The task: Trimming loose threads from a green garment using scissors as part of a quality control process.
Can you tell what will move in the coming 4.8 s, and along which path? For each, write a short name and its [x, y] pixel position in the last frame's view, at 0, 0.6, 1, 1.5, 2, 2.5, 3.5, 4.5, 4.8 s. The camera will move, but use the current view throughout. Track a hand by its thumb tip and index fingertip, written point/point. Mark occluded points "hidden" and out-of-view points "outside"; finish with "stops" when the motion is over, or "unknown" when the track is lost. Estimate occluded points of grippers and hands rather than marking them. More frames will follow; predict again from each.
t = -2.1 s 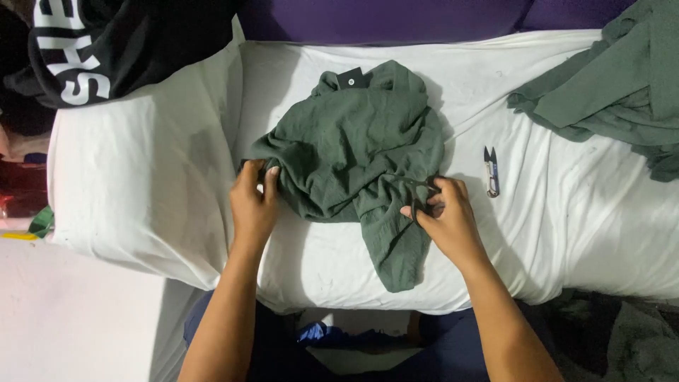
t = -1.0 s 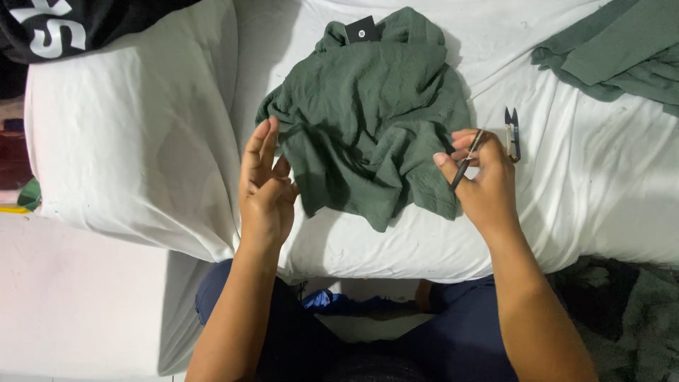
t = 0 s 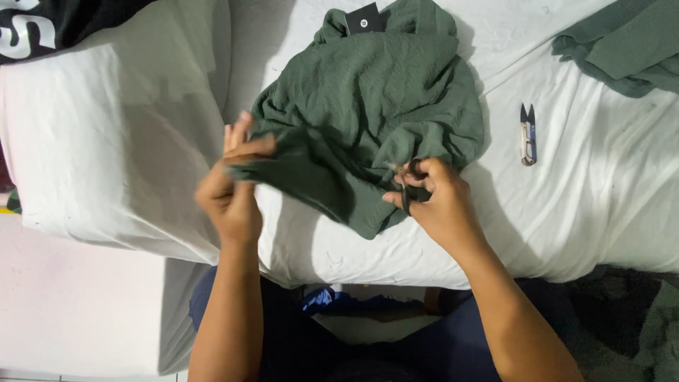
black-handled scissors: [404, 180] [389, 190] [404, 178] [407, 174] [408, 172] [446, 162] [505, 142] [467, 168] [487, 118]
left hand: [255, 155]/[273, 160] [299, 169]/[307, 182] [266, 163]/[282, 176] [320, 177]/[319, 176] [316, 176]/[321, 175] [308, 165]/[310, 160] [311, 161]/[313, 152] [352, 188]/[361, 172] [363, 209]/[375, 202]
right hand: [383, 198]/[408, 171] [372, 213]/[398, 190] [377, 193]/[406, 170] [378, 188]/[397, 173] [385, 187]/[408, 156] [426, 172]/[440, 161] [467, 153]/[493, 147] [433, 167]/[455, 159] [465, 115]/[493, 113]

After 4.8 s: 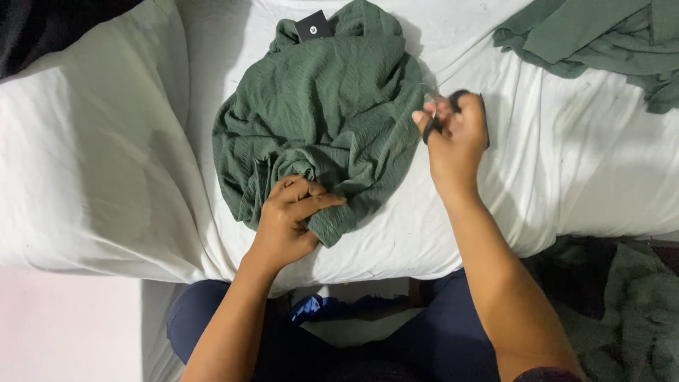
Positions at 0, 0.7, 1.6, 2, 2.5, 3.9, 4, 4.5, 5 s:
green collared shirt with black tag: [320, 122] [319, 119] [318, 112] [311, 113] [316, 116] [329, 141] [329, 141] [339, 139] [342, 142]
black-handled scissors: [438, 109] [447, 79] [370, 177] [348, 205] [440, 157] [385, 153] [399, 153] [372, 156] [392, 159]
left hand: [330, 207]/[340, 199] [335, 215]/[339, 209] [317, 179]/[318, 192] [312, 177]/[312, 199] [351, 210]/[340, 201] [310, 189]/[306, 182] [310, 187]/[307, 179] [314, 196]/[307, 186] [290, 185]/[280, 187]
right hand: [418, 108]/[443, 104] [423, 88]/[446, 87] [349, 188]/[365, 167] [325, 225]/[344, 181] [411, 147]/[437, 142] [378, 169]/[392, 147] [390, 166]/[404, 150] [376, 181]/[384, 151] [399, 178]/[415, 147]

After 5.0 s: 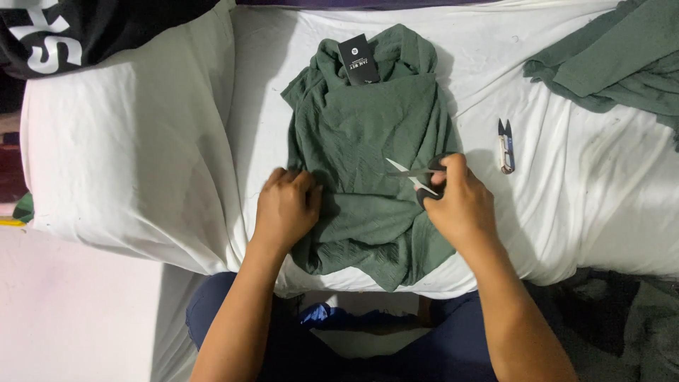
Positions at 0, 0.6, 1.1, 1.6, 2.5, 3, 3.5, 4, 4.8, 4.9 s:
green collared shirt with black tag: [371, 157] [368, 159] [371, 159] [368, 159] [361, 171] [352, 183] [354, 180] [356, 181] [349, 179] [339, 182]
black-handled scissors: [418, 177] [388, 211] [405, 199] [402, 186] [369, 154] [337, 233] [349, 256] [308, 310] [409, 208] [421, 181]
left hand: [317, 193]/[308, 194] [274, 174]/[276, 158] [294, 186]/[278, 156] [297, 221]/[294, 177] [308, 246]/[292, 209] [275, 296]/[278, 287] [289, 284]/[292, 266] [273, 227]/[267, 220] [233, 169]/[236, 168] [216, 159]/[204, 152]
right hand: [423, 196]/[442, 168] [410, 222]/[400, 198] [427, 205]/[422, 183] [396, 200]/[421, 181] [365, 167]/[379, 149] [336, 237]/[338, 224] [335, 284]/[343, 249] [309, 317]/[308, 297] [424, 210]/[420, 192] [441, 194]/[438, 168]

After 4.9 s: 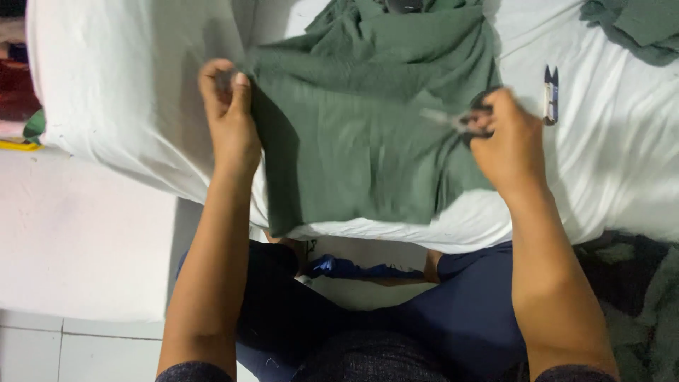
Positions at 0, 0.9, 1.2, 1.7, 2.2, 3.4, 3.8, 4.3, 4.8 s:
green collared shirt with black tag: [373, 115] [388, 102] [399, 108] [400, 107] [405, 94] [401, 98] [395, 91] [392, 80] [389, 87]
black-handled scissors: [462, 122] [482, 129] [407, 174] [342, 146] [367, 104] [428, 169] [496, 108] [421, 176] [422, 148]
left hand: [241, 79]/[229, 69] [317, 159]/[313, 144] [330, 199]/[330, 184] [265, 211]/[273, 204] [218, 238]/[234, 236] [358, 194]/[359, 167] [302, 106]/[304, 89] [319, 136]/[335, 122] [356, 158]/[365, 122]
right hand: [481, 137]/[483, 107] [454, 142]/[483, 127] [397, 208]/[416, 164] [350, 150]/[362, 141] [363, 116]/[375, 126] [423, 189]/[423, 176] [465, 125]/[485, 120] [446, 183]/[447, 179] [443, 155]/[448, 153]

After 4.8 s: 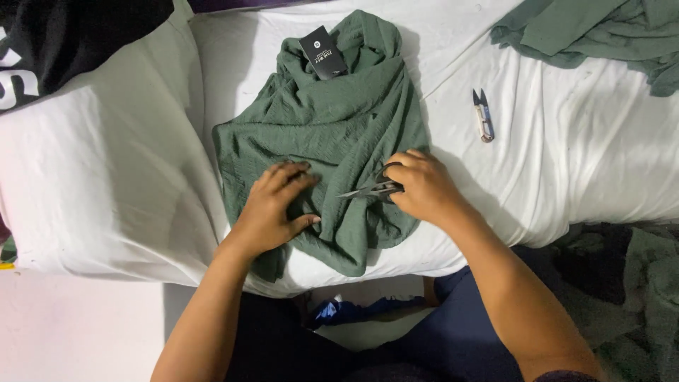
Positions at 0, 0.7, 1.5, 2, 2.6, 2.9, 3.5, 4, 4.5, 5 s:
green collared shirt with black tag: [331, 143] [342, 171] [360, 188] [302, 48] [341, 176] [342, 170] [339, 191] [332, 187] [339, 181] [337, 172]
black-handled scissors: [377, 188] [406, 136] [468, 111] [479, 148] [493, 195] [507, 167] [447, 141] [367, 160] [377, 152] [432, 124]
left hand: [315, 214]/[314, 180] [281, 169]/[257, 153] [264, 196]/[262, 190] [76, 42]/[39, 41] [255, 238]/[248, 206] [292, 240]/[270, 202] [335, 278]/[334, 273] [319, 198]/[316, 183] [326, 160]/[323, 153] [355, 208]/[339, 211]
right hand: [396, 190]/[400, 188] [407, 153]/[422, 143] [437, 111]/[442, 104] unknown

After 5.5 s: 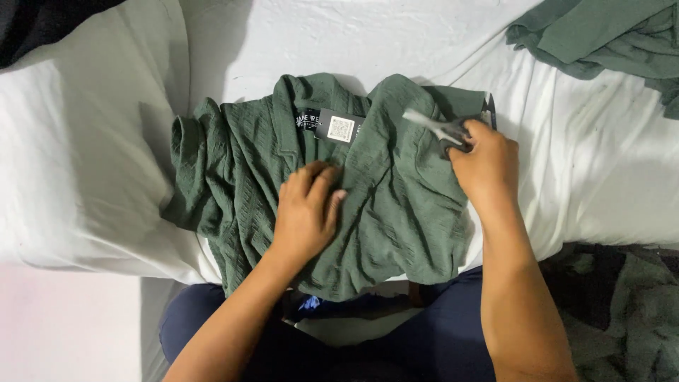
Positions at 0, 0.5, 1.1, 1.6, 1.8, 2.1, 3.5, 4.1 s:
green collared shirt with black tag: [339, 186] [346, 186] [337, 189] [335, 183] [330, 188] stops
black-handled scissors: [443, 129] [559, 102] [463, 138] [334, 246] [442, 164] [431, 166] [452, 200] [447, 154]
left hand: [345, 194]/[335, 169] [288, 174]/[292, 159] [331, 189]/[335, 165] [342, 220]/[351, 198] [288, 184]/[291, 171] [277, 178]/[272, 174] [268, 183]/[264, 179] [268, 186]/[262, 179]
right hand: [454, 146]/[459, 134] [515, 111]/[526, 91] [430, 143]/[435, 135] [344, 243]/[348, 239] [419, 183]/[431, 166] [445, 181]/[450, 179] [442, 214]/[443, 201] [427, 174]/[437, 161]

